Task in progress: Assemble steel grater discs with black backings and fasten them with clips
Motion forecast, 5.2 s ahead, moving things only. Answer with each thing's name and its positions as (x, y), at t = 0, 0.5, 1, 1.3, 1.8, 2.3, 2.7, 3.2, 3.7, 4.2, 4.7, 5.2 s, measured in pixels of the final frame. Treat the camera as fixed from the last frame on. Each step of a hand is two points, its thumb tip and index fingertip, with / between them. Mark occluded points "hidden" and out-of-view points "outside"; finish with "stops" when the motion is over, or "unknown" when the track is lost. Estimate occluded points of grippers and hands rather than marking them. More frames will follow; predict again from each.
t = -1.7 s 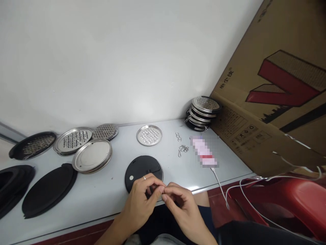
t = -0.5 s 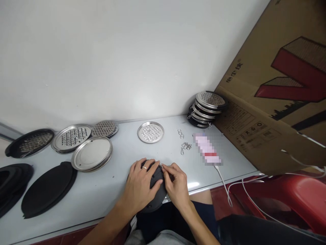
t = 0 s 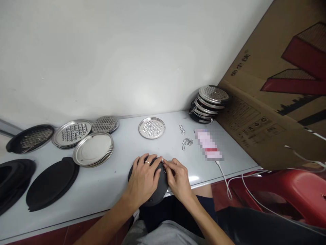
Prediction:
small metal clip: (164, 161) (164, 162) (163, 162) (162, 162) (167, 167) (171, 163) hidden hidden hidden hidden hidden hidden
assembled grater disc with black backing: (149, 180) (148, 181) (148, 181) (148, 181) (148, 181) (152, 183) (183, 156) (219, 88) stops
plain round steel plate: (93, 148) (93, 148) (93, 148) (93, 148) (93, 148) (93, 148) (93, 148) (93, 148) (93, 148) (93, 148) (98, 150) (105, 152)
left hand: (157, 168)/(163, 158) (157, 169)/(163, 159) (158, 169)/(162, 158) (158, 169)/(162, 159) (158, 168)/(165, 160) (139, 204)/(145, 172) (137, 176)/(136, 162) (140, 175)/(143, 165) (140, 176)/(144, 166) (92, 172)/(91, 160) unknown
right hand: (167, 165)/(158, 161) (168, 167)/(160, 160) (168, 168)/(160, 161) (168, 167)/(159, 162) (170, 166)/(166, 162) (163, 206)/(160, 180) (189, 162)/(187, 156) (220, 90)/(219, 93) (193, 112)/(195, 118) (150, 153)/(150, 141) (150, 153)/(152, 140) (154, 146)/(154, 138)

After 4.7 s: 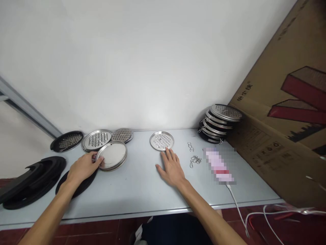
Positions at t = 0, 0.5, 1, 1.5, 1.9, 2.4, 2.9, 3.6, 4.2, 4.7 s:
plain round steel plate: (116, 156) (122, 158) (154, 181) stops
small spiked steel grater disc: (122, 135) (122, 135) (122, 135) (127, 132) (131, 129) (151, 180) (156, 180) stops
right hand: (159, 165)/(162, 153) (164, 159)/(164, 152) (172, 154)/(169, 152) (173, 152)/(170, 151) (173, 152)/(171, 151) (170, 157)/(169, 153) (166, 184)/(165, 181) (163, 188)/(163, 179) (161, 197)/(160, 177) (162, 203)/(161, 186)

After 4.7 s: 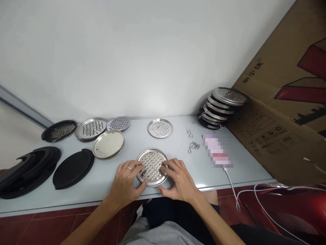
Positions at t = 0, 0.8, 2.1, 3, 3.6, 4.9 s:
left hand: (144, 178)/(146, 168) (156, 176)/(156, 155) (153, 179)/(155, 154) (151, 176)/(153, 151) (141, 168)/(144, 164) (141, 163)/(146, 162)
right hand: (160, 187)/(159, 171) (163, 183)/(161, 166) (159, 186)/(161, 162) (158, 188)/(160, 165) (157, 190)/(156, 166) (158, 190)/(162, 168)

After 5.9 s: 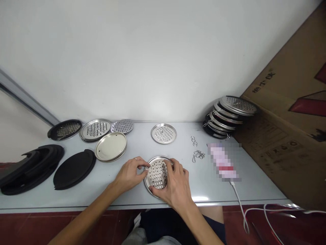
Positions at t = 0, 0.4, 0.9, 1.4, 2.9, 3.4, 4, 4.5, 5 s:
left hand: (146, 171)/(150, 167) (145, 174)/(150, 167) (149, 170)/(151, 171) (149, 171)/(152, 170) (148, 176)/(150, 174) (149, 176)/(150, 176) (167, 168)/(172, 164) (168, 173)/(172, 165) (171, 184)/(169, 167)
right hand: (154, 185)/(163, 162) (156, 184)/(162, 166) (158, 185)/(163, 166) (158, 185)/(161, 166) (155, 187)/(159, 169) (162, 188)/(168, 167) (163, 190)/(168, 172) (161, 201)/(169, 170) (161, 202)/(168, 171)

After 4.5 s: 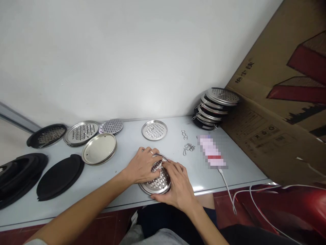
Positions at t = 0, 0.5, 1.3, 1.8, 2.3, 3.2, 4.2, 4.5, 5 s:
perforated steel lid with rim: (82, 132) (82, 132) (82, 132) (82, 132) (82, 132) (81, 132) (81, 133) (79, 125) (157, 173)
left hand: (159, 169)/(163, 161) (163, 180)/(161, 163) (164, 185)/(161, 163) (109, 158)/(106, 145) (98, 163)/(100, 162) (84, 141)/(78, 134) (80, 139)/(81, 140) (65, 123)/(66, 126) (145, 158)/(146, 164)
right hand: (154, 197)/(160, 166) (154, 198)/(160, 167) (154, 199)/(160, 166) (159, 190)/(167, 166) (163, 184)/(168, 166) (166, 180)/(171, 166) (167, 179)/(171, 166) (167, 178)/(170, 166) (172, 171)/(173, 161)

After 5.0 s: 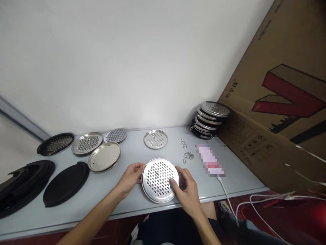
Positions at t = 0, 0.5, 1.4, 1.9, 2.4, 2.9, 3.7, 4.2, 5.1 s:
plain round steel plate: (160, 184) (159, 186) (166, 188) (168, 181) (178, 178) (171, 186) hidden hidden hidden
perforated steel lid with rim: (160, 179) (159, 182) (165, 183) (168, 176) (179, 174) (170, 183) (157, 189) (160, 191) (165, 194)
black round backing: (66, 184) (66, 184) (66, 184) (67, 182) (131, 197) (149, 190) (155, 192) (159, 194) (164, 203)
left hand: (148, 164)/(149, 171) (151, 174)/(149, 168) (158, 185)/(156, 184) (82, 185)/(77, 179) (116, 214)/(127, 212) (139, 211)/(136, 176) (147, 214)/(146, 172) (149, 217)/(149, 178) (151, 204)/(148, 191)
right hand: (173, 177)/(174, 168) (168, 178)/(170, 170) (176, 180)/(171, 173) (176, 174)/(174, 168) (185, 174)/(185, 168) (177, 177)/(178, 168) (163, 186)/(170, 183) (167, 190)/(169, 175) (168, 209)/(174, 206)

